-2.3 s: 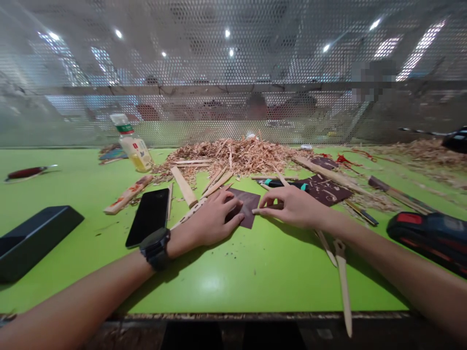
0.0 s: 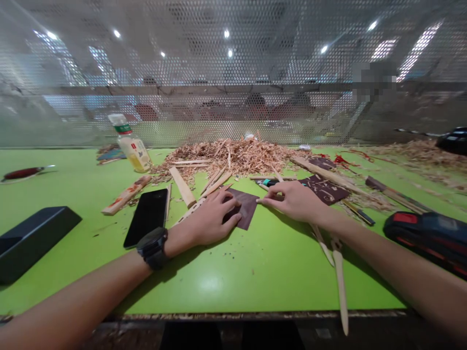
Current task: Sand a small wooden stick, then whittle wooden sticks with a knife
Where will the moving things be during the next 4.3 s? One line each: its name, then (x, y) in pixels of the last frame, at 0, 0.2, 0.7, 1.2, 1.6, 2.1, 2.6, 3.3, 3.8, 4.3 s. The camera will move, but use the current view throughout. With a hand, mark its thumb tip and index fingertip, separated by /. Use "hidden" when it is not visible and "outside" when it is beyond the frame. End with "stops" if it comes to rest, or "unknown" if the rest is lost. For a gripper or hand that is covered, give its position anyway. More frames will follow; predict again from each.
small thin wooden stick: (266, 201) (255, 218) (258, 210) (264, 203) (264, 202) (264, 203) (262, 202) (262, 202) (263, 205) (260, 210)
right hand: (257, 203)/(264, 206) (248, 215)/(256, 219) (251, 211)/(258, 214) (256, 204)/(263, 207) (257, 203)/(265, 204) (258, 203)/(267, 205) (262, 204)/(264, 206) (255, 204)/(264, 207) (256, 204)/(263, 207) (254, 210)/(255, 211)

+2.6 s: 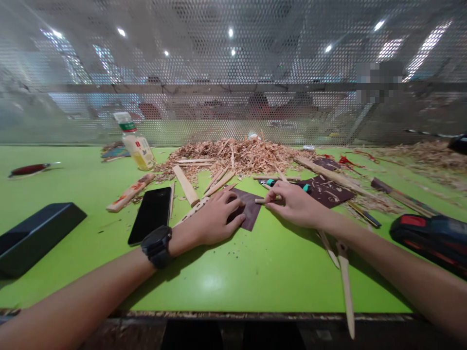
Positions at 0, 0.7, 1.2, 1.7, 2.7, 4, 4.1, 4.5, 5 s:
right hand: (265, 203)/(268, 206) (259, 204)/(267, 207) (260, 204)/(266, 206) (257, 209)/(259, 210) (256, 205)/(260, 208) (256, 207)/(259, 211) (262, 199)/(265, 203) stops

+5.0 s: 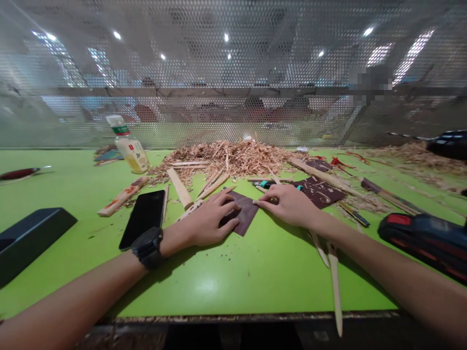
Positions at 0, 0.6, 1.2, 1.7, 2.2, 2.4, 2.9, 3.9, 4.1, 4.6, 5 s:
small thin wooden stick: (263, 202) (262, 205) (253, 217) (254, 217) (258, 210) (259, 211) (253, 222) (256, 216) (262, 205) (263, 205) (265, 201)
left hand: (239, 221)/(242, 211) (241, 226)/(247, 211) (248, 227)/(247, 217) (247, 233)/(249, 219) (247, 234)/(251, 213) (247, 234)/(252, 213) (248, 237)/(250, 218) (244, 237)/(248, 215) (243, 237)/(247, 216) stops
right hand: (255, 204)/(256, 206) (254, 207)/(254, 208) (249, 218)/(246, 219) (248, 218)/(246, 220) (251, 212)/(250, 214) (252, 213)/(250, 215) (248, 222)/(247, 226) (249, 218)/(248, 221) (255, 205)/(255, 207) (255, 208)/(255, 209) (258, 203)/(258, 204)

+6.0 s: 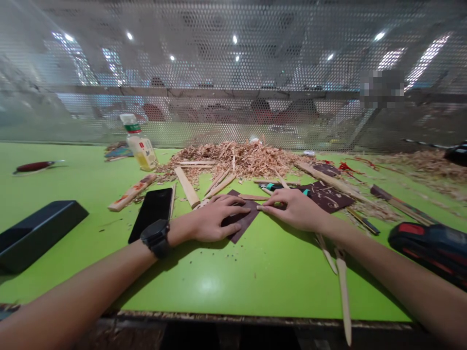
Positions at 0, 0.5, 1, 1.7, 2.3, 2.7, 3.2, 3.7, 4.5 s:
left hand: (244, 227)/(254, 211) (247, 217)/(249, 217) (246, 223)/(249, 215) (246, 224)/(247, 210) (248, 228)/(252, 218) (249, 231)/(252, 217) (246, 229)/(248, 213) (244, 225)/(247, 215) (248, 232)/(250, 216)
right hand: (261, 209)/(259, 211) (260, 210)/(257, 211) (259, 211)/(257, 213) (261, 207)/(259, 208) (260, 210)/(258, 212) (260, 210)/(258, 212) (261, 210)/(261, 212) (259, 217)/(259, 220) (259, 212)/(260, 216)

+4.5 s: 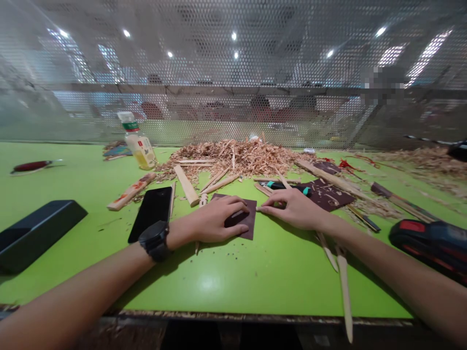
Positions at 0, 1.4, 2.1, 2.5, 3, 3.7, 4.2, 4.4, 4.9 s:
small thin wooden stick: (267, 209) (265, 214) (263, 215) (263, 212) (266, 204) (258, 206) (258, 207) (257, 204) (263, 203)
left hand: (248, 230)/(250, 215) (253, 241)/(249, 212) (252, 238)/(250, 218) (249, 239)/(253, 219) (255, 220)/(258, 203) (254, 211)/(250, 207) (256, 209)/(250, 201) (253, 206)/(252, 200) (253, 200)/(252, 201)
right hand: (259, 211)/(260, 214) (258, 215)/(259, 217) (256, 213)/(258, 217) (256, 213)/(256, 215) (258, 202)/(262, 215) (256, 210)/(262, 224) (255, 212)/(259, 225) (255, 212)/(261, 222) (257, 210)/(257, 208)

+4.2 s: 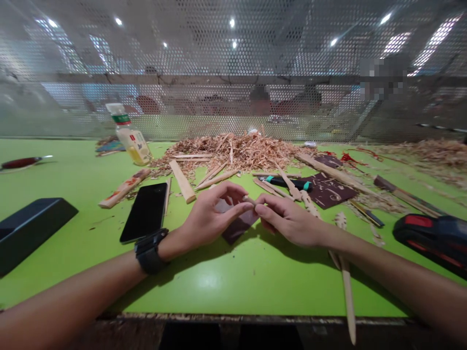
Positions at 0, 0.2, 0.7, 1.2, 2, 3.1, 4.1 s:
small thin wooden stick: (255, 203) (255, 201) (261, 199) (278, 191) (256, 179) stops
thicker pale wooden stick: (218, 180) (218, 180) (218, 180) (218, 180) (218, 180) (220, 177) (254, 187)
left hand: (253, 206)/(247, 197) (251, 202)/(249, 196) (250, 197)/(249, 196) (237, 200)/(238, 204) (241, 207)/(245, 206) (206, 181)/(205, 187) (239, 191)/(231, 183)
right hand: (253, 208)/(257, 222) (253, 208)/(259, 219) (255, 207)/(256, 204) (272, 176)/(270, 166) (270, 191)/(269, 191) (290, 167)/(289, 155) (261, 193)/(258, 193)

